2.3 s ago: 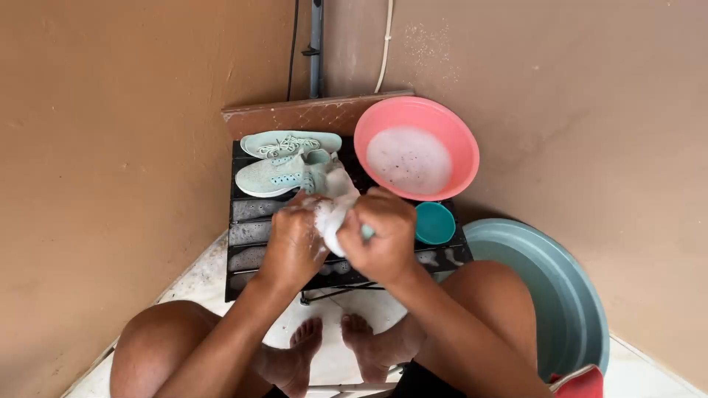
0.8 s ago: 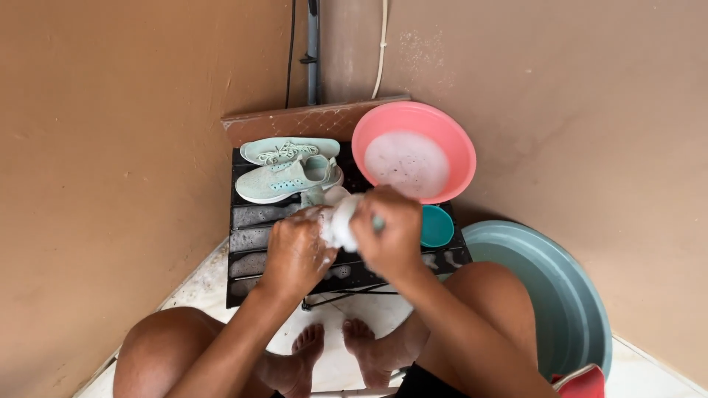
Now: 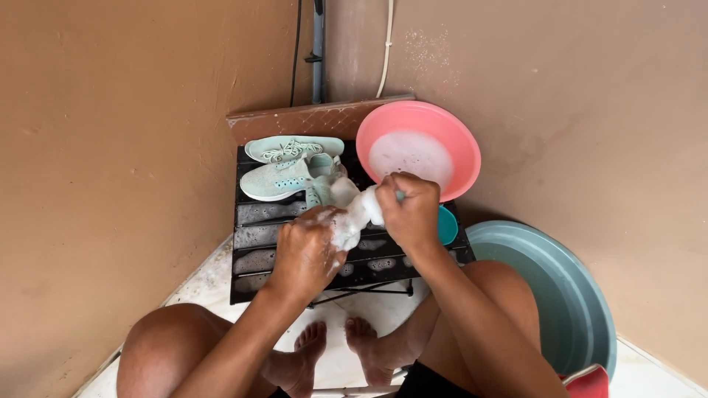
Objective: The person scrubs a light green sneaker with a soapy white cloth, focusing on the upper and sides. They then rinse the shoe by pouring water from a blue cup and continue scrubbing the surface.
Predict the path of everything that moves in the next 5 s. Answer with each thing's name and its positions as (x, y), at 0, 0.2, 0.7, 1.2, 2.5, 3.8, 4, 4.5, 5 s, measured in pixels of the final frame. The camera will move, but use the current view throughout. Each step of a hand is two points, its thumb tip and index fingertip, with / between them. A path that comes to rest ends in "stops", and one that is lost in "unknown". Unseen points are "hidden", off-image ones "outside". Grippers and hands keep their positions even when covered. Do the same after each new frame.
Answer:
foamy white scrubber with a mint handle: (381, 202) (357, 237) (381, 196) (363, 238) (381, 222) (396, 208) (363, 267) (389, 213) (394, 208)
left hand: (342, 237)/(351, 221) (343, 235)/(346, 223) (337, 226)/(343, 220) (328, 229)/(339, 231) (342, 234)/(350, 226) (341, 242)/(358, 240) (340, 235)/(352, 235) (335, 242)/(348, 241) (331, 261)/(335, 235)
right hand: (386, 183)/(394, 209) (355, 219)/(367, 244) (388, 174)/(394, 200) (364, 219)/(377, 241) (381, 198)/(390, 221) (404, 187)/(416, 214) (370, 249)/(390, 274) (395, 191)/(402, 213) (401, 185)/(417, 212)

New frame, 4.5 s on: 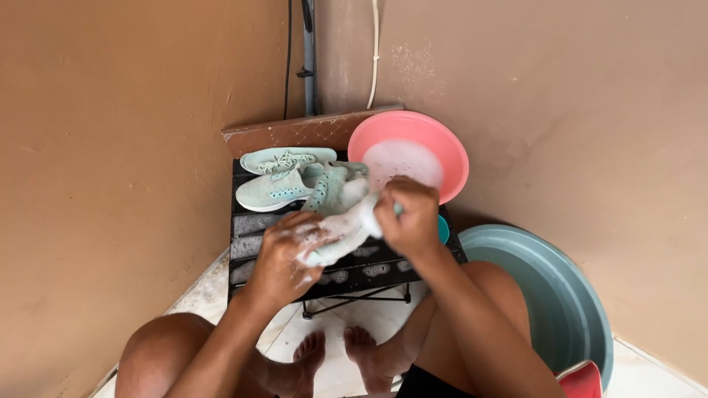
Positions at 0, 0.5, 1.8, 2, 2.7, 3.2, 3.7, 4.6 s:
soapy light green sneaker: (335, 216) (334, 214) (334, 215) (333, 214) (318, 211) stops
foamy white scrubber with a mint handle: (377, 216) (381, 210) (372, 232) (352, 261) (333, 240) (351, 209) (336, 232) (345, 229)
left hand: (325, 245)/(338, 244) (321, 262)/(325, 238) (313, 248)/(331, 248) (314, 249)/(330, 246) (324, 237)/(332, 220) (325, 234)/(328, 215) (330, 231)/(326, 215) (333, 232)/(329, 230)
right hand: (382, 195)/(390, 216) (386, 188)/(403, 214) (375, 213)/(384, 236) (353, 235)/(374, 262) (340, 221)/(357, 249) (361, 186)/(367, 212) (335, 213)/(351, 234) (347, 211)/(356, 232)

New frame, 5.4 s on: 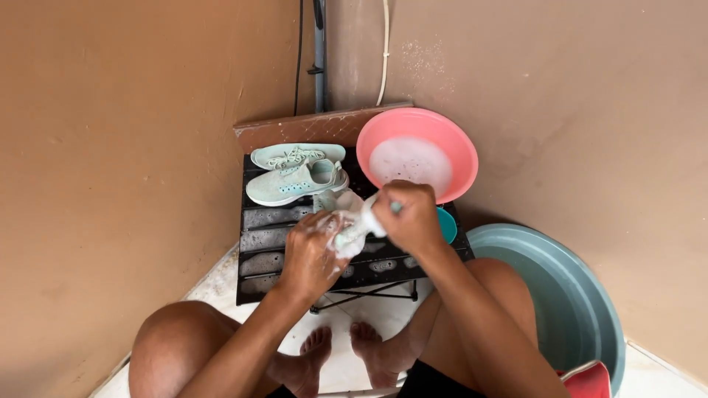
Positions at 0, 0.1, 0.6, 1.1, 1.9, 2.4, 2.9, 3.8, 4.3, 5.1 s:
soapy light green sneaker: (342, 219) (342, 220) (335, 215) (342, 220) (336, 219) (332, 218) (330, 218) (335, 213) (328, 205) (309, 233)
foamy white scrubber with a mint handle: (378, 214) (378, 213) (357, 239) (374, 214) (369, 214) (361, 237) (367, 208) (359, 227) (382, 201) (348, 230)
left hand: (347, 236)/(346, 232) (349, 237)/(345, 234) (340, 234)/(343, 231) (346, 235)/(346, 233) (348, 230)/(341, 230) (344, 233)/(341, 218) (332, 229)/(337, 222) (346, 225)/(344, 217) (327, 226)/(325, 221) (305, 248)/(319, 233)
right hand: (381, 196)/(392, 215) (380, 194)/(391, 213) (358, 222)/(373, 244) (381, 193)/(395, 218) (373, 191)/(386, 216) (357, 215)/(373, 238) (373, 187)/(383, 214) (367, 203)/(381, 230) (390, 178)/(388, 197) (343, 214)/(352, 230)

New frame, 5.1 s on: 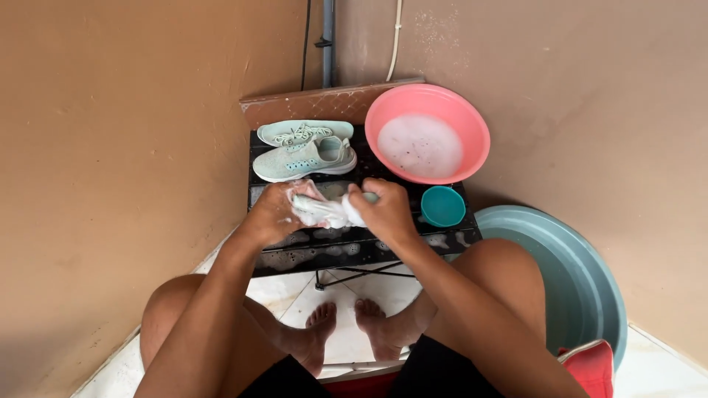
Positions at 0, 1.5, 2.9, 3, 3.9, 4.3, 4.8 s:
left hand: (313, 223)/(327, 208) (313, 228)/(311, 205) (316, 217)/(316, 202) (315, 220)/(315, 205) (321, 222)/(320, 204) (328, 222)/(327, 205) (332, 212)/(331, 201)

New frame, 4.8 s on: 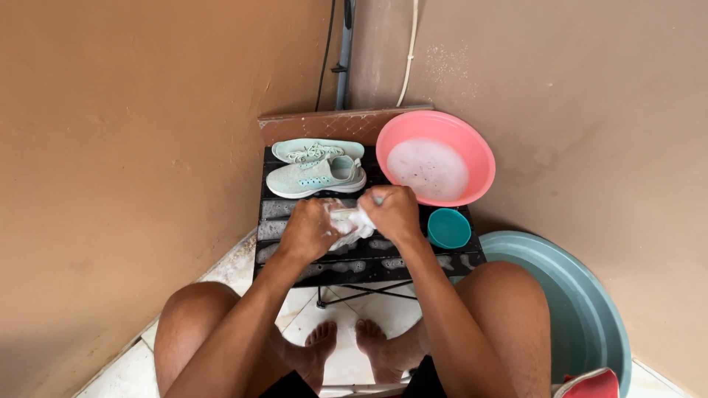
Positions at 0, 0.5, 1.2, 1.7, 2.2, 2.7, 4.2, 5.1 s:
soapy light green sneaker: (342, 226) (341, 224) (345, 223) (336, 220) (348, 210) (341, 207) (358, 219) (350, 215)
foamy white scrubber with a mint handle: (367, 213) (359, 214) (374, 218) (367, 215) (376, 199) (348, 218) (379, 195) (360, 219)
left hand: (344, 227)/(343, 216) (345, 231)/(345, 220) (342, 226)/(344, 216) (333, 229)/(334, 210) (358, 217)/(362, 195) (361, 222)/(363, 207) (356, 232)/(358, 225) (366, 226)/(366, 219)
right hand: (365, 195)/(371, 212) (354, 201)/(357, 211) (370, 202)/(371, 217) (367, 197)/(369, 214) (383, 184)/(383, 206) (345, 200)/(358, 224) (380, 176)/(390, 194) (356, 204)/(373, 224)

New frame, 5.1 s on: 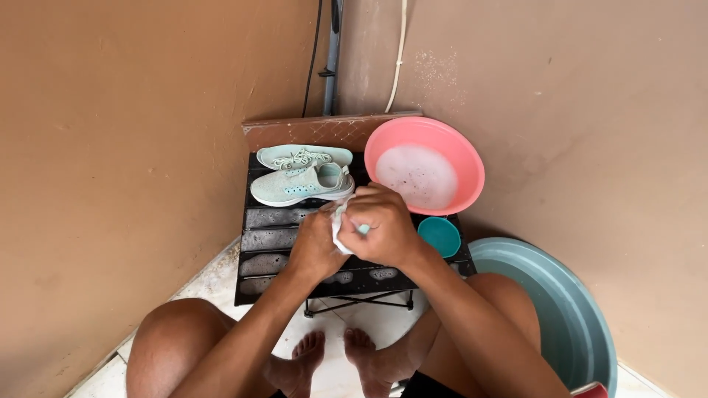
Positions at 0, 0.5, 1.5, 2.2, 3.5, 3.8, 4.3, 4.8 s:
soapy light green sneaker: (336, 221) (352, 227) (353, 228) (348, 227) (329, 225) (338, 229) (339, 219) (317, 238)
foamy white scrubber with a mint handle: (346, 228) (365, 200) (373, 200) (371, 207) (362, 223) (371, 203) (359, 201) (347, 214)
left hand: (353, 233)/(353, 225) (359, 233)/(358, 222) (359, 233)/(364, 220) (354, 233)/(357, 224) (333, 228)/(337, 222) (345, 242)/(351, 221) (358, 231)/(341, 189) (308, 222)/(319, 218)
right hand: (342, 212)/(360, 233) (366, 179)/(379, 198) (379, 178)/(392, 204) (381, 184)/(385, 210) (368, 199)/(359, 211) (373, 178)/(375, 195) (344, 192)/(347, 212) (355, 190)/(347, 209)

